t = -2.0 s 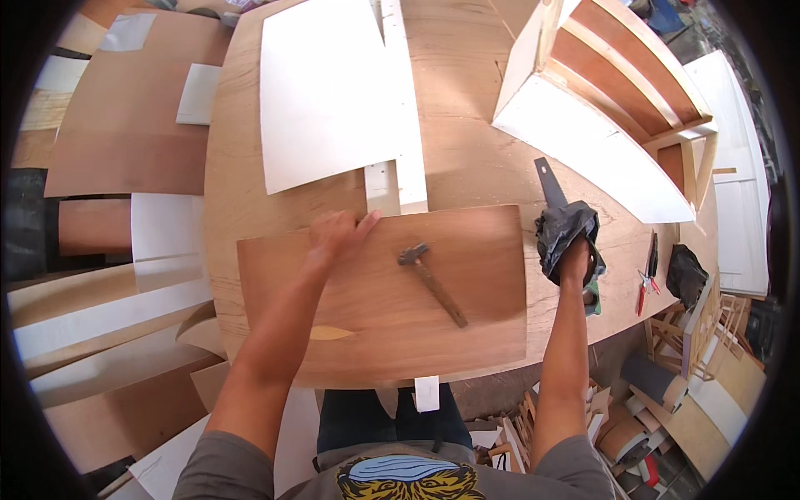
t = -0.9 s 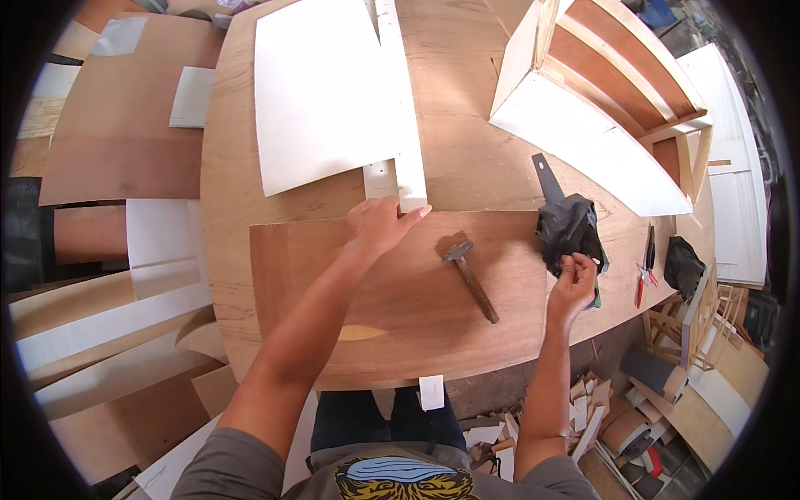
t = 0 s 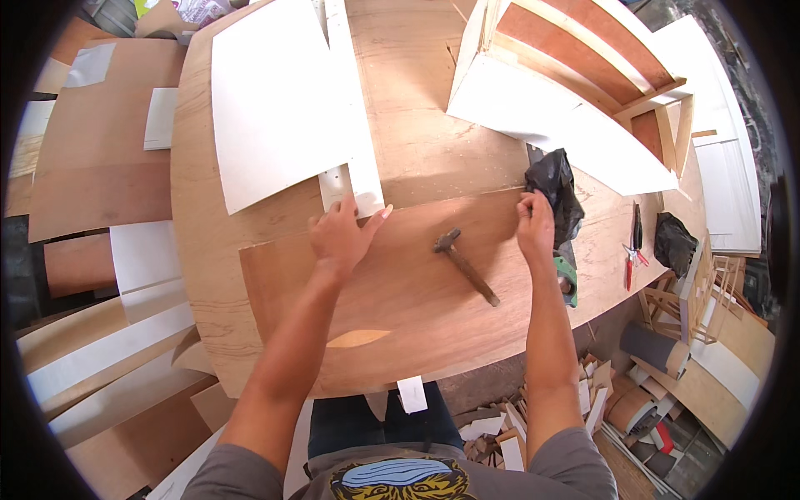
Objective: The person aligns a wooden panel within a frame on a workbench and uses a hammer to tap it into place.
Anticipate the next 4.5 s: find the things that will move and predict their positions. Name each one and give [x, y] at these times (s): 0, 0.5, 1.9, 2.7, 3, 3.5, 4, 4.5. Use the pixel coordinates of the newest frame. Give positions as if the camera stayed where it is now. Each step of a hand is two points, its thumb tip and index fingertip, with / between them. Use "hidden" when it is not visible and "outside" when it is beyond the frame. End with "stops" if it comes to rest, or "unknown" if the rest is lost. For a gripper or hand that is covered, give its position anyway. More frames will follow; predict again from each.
framed plywood panel: [394, 295] [395, 289] [423, 291] [421, 291] [423, 288] stops
wooden-handled hammer: [465, 265] [465, 265] [465, 265] [465, 265] [465, 265] [492, 246] [386, 233] [376, 236]
black plastic bag: [555, 196] [585, 224] stops
left hand: [384, 210]/[356, 219] [390, 207]/[360, 217] [361, 208]/[351, 218] [393, 217]/[392, 212] stops
right hand: [520, 207]/[525, 203] [571, 235]/[574, 233] [410, 210]/[408, 209] [403, 210]/[403, 208] [418, 212]/[427, 204] [497, 251]/[507, 243] [416, 246]/[422, 227] [415, 249]/[420, 227]

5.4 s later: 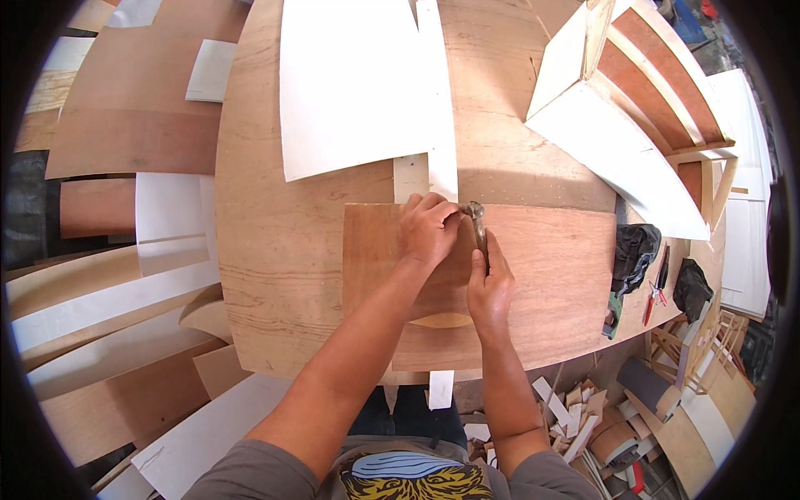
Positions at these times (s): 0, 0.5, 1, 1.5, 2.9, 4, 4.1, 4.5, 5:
left hand: [458, 213]/[458, 212] [457, 211]/[459, 211] [459, 212]/[459, 213] [460, 212]/[459, 212] [432, 196]/[418, 208] [437, 196]/[421, 212] stops

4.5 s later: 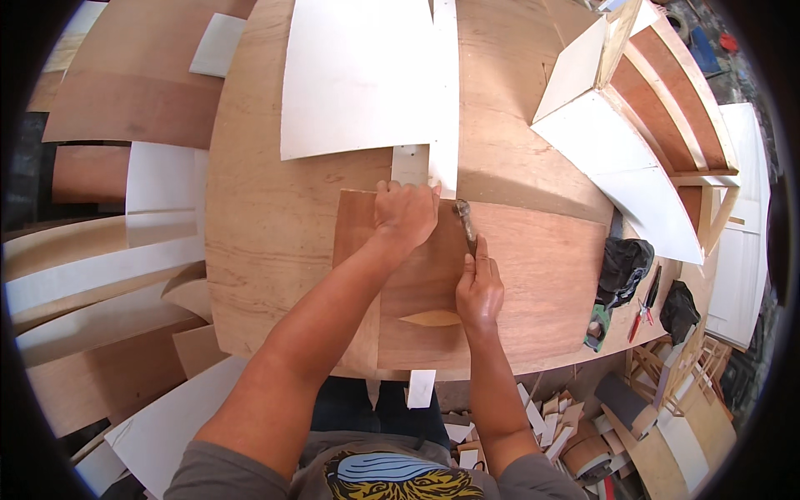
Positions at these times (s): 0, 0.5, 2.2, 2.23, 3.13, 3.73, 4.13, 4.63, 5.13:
framed plywood panel: [469, 286] [467, 288] [469, 282] [469, 282] [408, 261] [385, 269] [410, 218] [401, 312] [385, 278]
wooden-handled hammer: [469, 231] [478, 229] [524, 263] [525, 260] [524, 167] [606, 203] [616, 262] [503, 365] [397, 363]
left hand: [436, 189]/[417, 206] [436, 190]/[418, 207] [357, 158]/[344, 160] [355, 171]/[344, 173] [289, 196]/[306, 198] [149, 117]/[253, 135] [92, 157]/[177, 119] [245, 263]/[292, 265] [260, 277]/[270, 280]
right hand: [472, 257]/[486, 233] [477, 256]/[491, 233] [507, 279]/[516, 277] [507, 273]/[516, 270] [524, 198]/[529, 188] [587, 244]/[598, 244] [577, 293]/[599, 282] [492, 377]/[506, 376] [410, 373]/[415, 367]

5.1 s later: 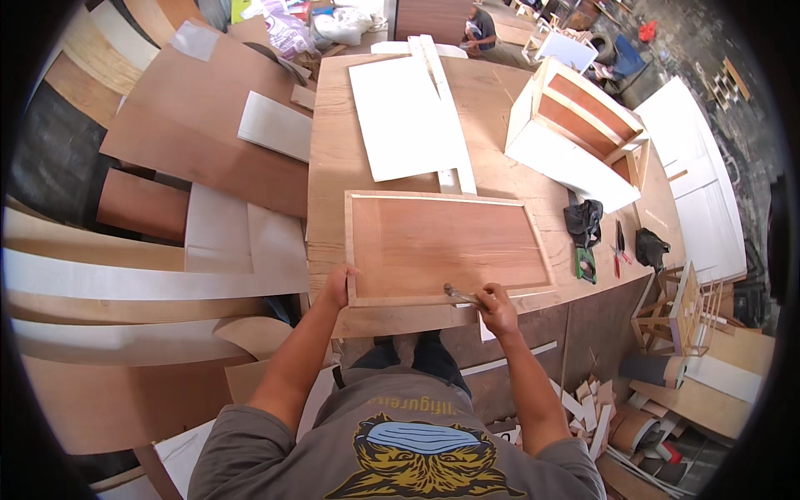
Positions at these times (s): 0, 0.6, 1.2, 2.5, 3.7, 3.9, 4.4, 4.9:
framed plywood panel: [444, 247] [454, 253] [429, 239] stops
wooden-handled hammer: [466, 297] [509, 304] [506, 279] [510, 282] [493, 295] [488, 293] [497, 295] [498, 293]
left hand: [353, 267]/[360, 269] [361, 259]/[364, 265] [334, 258]/[332, 265] [392, 284]/[387, 277] [466, 261]/[461, 243] stops
right hand: [476, 304]/[479, 294] [499, 315]/[506, 311] [496, 289]/[499, 289] [502, 289]/[505, 287] [494, 306]/[499, 296] stops

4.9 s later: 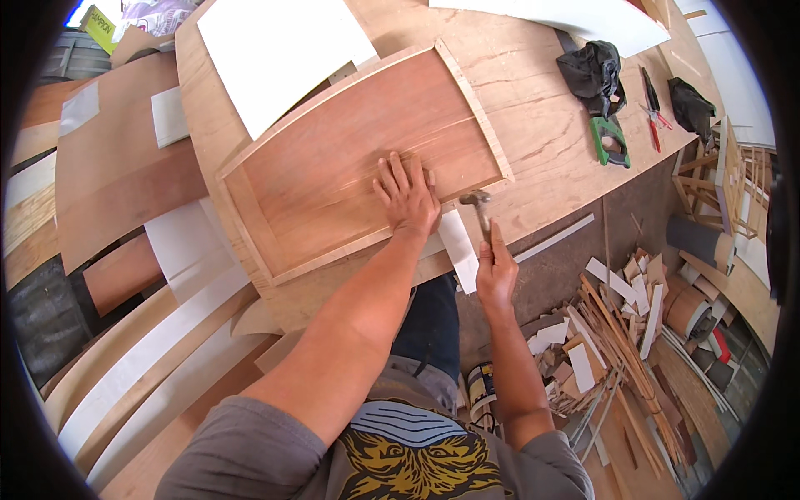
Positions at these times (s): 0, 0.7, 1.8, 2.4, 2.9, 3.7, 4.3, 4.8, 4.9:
framed plywood panel: [365, 156] [363, 159] [362, 159] [359, 158] [357, 159] [402, 142] stops
wooden-handled hammer: [482, 219] [469, 225] [470, 226] [478, 223] [530, 183] [586, 174] [461, 237] [463, 234] [470, 231]
left hand: [428, 180]/[412, 155] [429, 183]/[414, 157] [431, 180]/[417, 156] [430, 176]/[416, 151] [273, 222]/[258, 225] [311, 210]/[291, 211] [417, 182]/[401, 160] stops
right hand: [479, 244]/[487, 220] [473, 248]/[481, 223] [474, 252]/[481, 228] [478, 247]/[491, 224] [516, 184]/[513, 182] [567, 175]/[566, 177] [459, 258]/[468, 241] [460, 255]/[470, 234] [462, 254]/[472, 233]

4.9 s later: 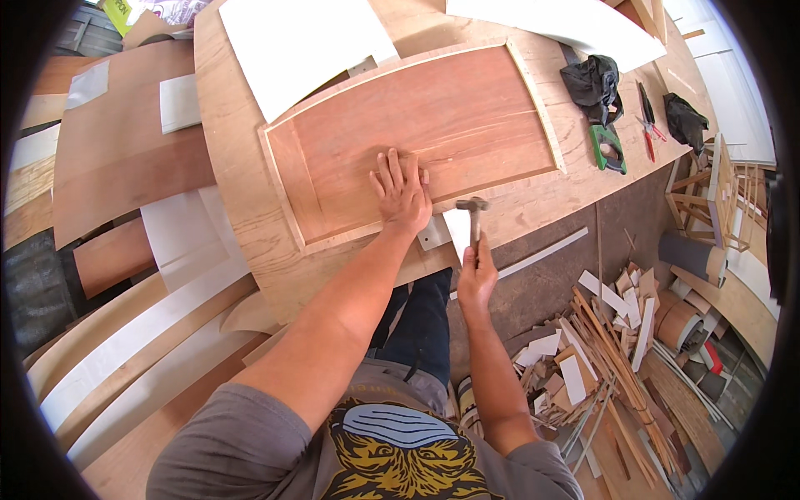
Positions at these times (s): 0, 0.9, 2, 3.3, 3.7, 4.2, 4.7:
framed plywood panel: [411, 137] [410, 138] [411, 139] [438, 130] [432, 133] [441, 131] [438, 128]
wooden-handled hammer: [475, 226] [465, 225] [454, 230] [558, 179] [512, 224] [488, 218] [456, 225]
left hand: [423, 177]/[411, 154] [421, 181]/[410, 154] [423, 175]/[411, 153] [352, 197]/[330, 188] [347, 187]/[329, 187] [369, 198]/[336, 194] [424, 222]/[427, 206]
right hand: [467, 248]/[477, 228] [463, 250]/[474, 227] [457, 251]/[467, 229] [541, 178]/[546, 169] [496, 231]/[501, 224] [484, 237]/[490, 222] [468, 249]/[466, 224]

